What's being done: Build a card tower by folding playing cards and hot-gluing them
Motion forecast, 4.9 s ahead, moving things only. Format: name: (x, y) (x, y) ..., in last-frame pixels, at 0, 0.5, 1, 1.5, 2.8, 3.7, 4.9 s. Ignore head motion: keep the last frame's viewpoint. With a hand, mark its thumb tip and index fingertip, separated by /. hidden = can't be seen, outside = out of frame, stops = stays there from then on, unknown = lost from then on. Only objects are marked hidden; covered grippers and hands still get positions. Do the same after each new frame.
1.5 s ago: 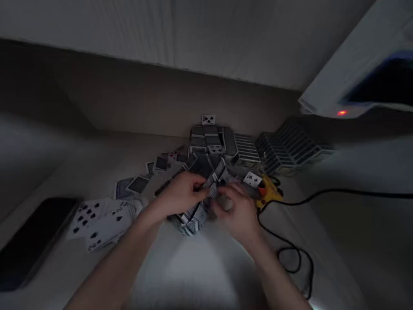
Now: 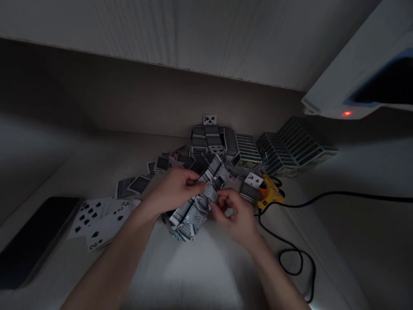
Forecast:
open box made of playing cards: (196, 197) (196, 199) (196, 199) (197, 199) (197, 203) (200, 191) (204, 186)
left hand: (209, 186)/(192, 194) (211, 190)/(194, 197) (213, 191)/(196, 198) (213, 197)/(197, 206) (161, 207)/(165, 193) (137, 204)/(139, 197) (126, 232)/(129, 222)
right hand: (213, 206)/(216, 198) (213, 205)/(223, 209) (216, 205)/(221, 208) (237, 197)/(236, 196) (222, 221)/(221, 205) (217, 217)/(224, 195) (244, 209)/(244, 202)

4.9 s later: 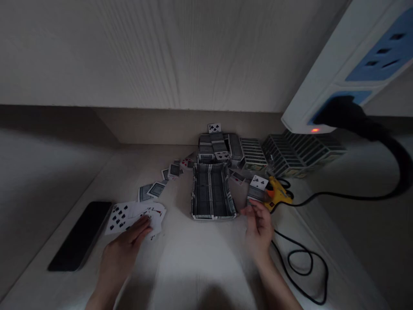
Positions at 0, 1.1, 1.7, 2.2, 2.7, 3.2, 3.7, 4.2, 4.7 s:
single playing card (two of spades): (137, 229) (194, 222) (202, 247) (202, 242) (204, 227) (202, 219) (202, 214) (203, 216) (202, 218)
left hand: (149, 229)/(151, 221) (172, 231)/(178, 222) (201, 229)/(197, 239) (202, 229)/(200, 241) (189, 230)/(189, 207) (197, 219)/(199, 216) (195, 214)/(201, 213) (190, 214)/(201, 211) (191, 218)/(202, 218)
right hand: (249, 209)/(249, 203) (217, 225)/(209, 229) (220, 234)/(218, 230) (207, 224)/(209, 244) (208, 216)/(214, 233) (205, 212)/(205, 221) (215, 218)/(214, 213) (212, 214)/(211, 218) (216, 218)/(210, 221)

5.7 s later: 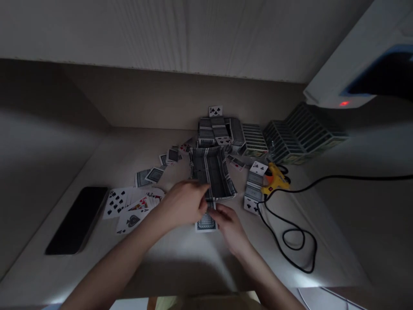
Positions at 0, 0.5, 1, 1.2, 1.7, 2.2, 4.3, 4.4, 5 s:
open box made of playing cards: (212, 173) (212, 173) (212, 173) (212, 173) (212, 173) (212, 173) (221, 188) (222, 187) (224, 189)
left hand: (200, 200)/(208, 194) (205, 204)/(206, 204) unknown

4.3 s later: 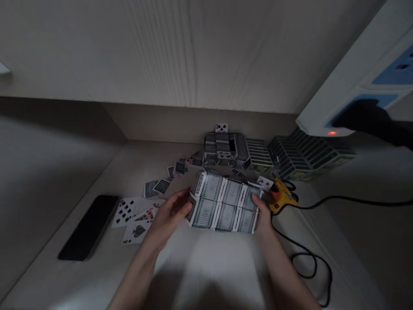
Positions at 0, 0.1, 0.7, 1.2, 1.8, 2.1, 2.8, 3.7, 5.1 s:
open box made of playing cards: (225, 202) (226, 202) (228, 204) (229, 204) (233, 205) (235, 205) (236, 207) (239, 209) (239, 212)
left hand: (193, 202)/(191, 190) (196, 205)/(194, 191) (198, 213)/(193, 199) (193, 207)/(190, 196) (201, 208)/(200, 198) (203, 209)/(199, 195) (199, 208)/(200, 200) (205, 216)/(205, 206) (204, 217)/(205, 208)

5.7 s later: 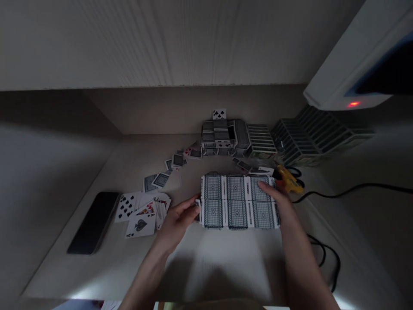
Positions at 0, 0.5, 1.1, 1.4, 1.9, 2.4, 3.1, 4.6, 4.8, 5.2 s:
left hand: (202, 207)/(202, 195) (203, 208)/(210, 205) (199, 208)/(202, 219) (195, 207)/(201, 217) (194, 208)/(198, 214) (196, 200)/(204, 203) (199, 204)/(205, 209) (197, 209)/(205, 203) (195, 207)/(204, 204) (196, 197)/(198, 191)

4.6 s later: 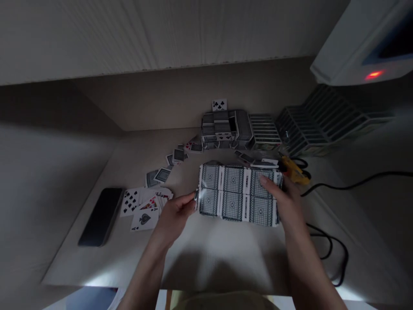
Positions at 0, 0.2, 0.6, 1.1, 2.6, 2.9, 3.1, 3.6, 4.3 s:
left hand: (198, 203)/(206, 197) (195, 201)/(205, 198) (197, 191)/(199, 185) (198, 192)/(197, 190) (195, 197)/(197, 192) (194, 194)/(196, 193) (195, 198)/(195, 193) (196, 200)/(200, 194) (195, 198)/(195, 202)

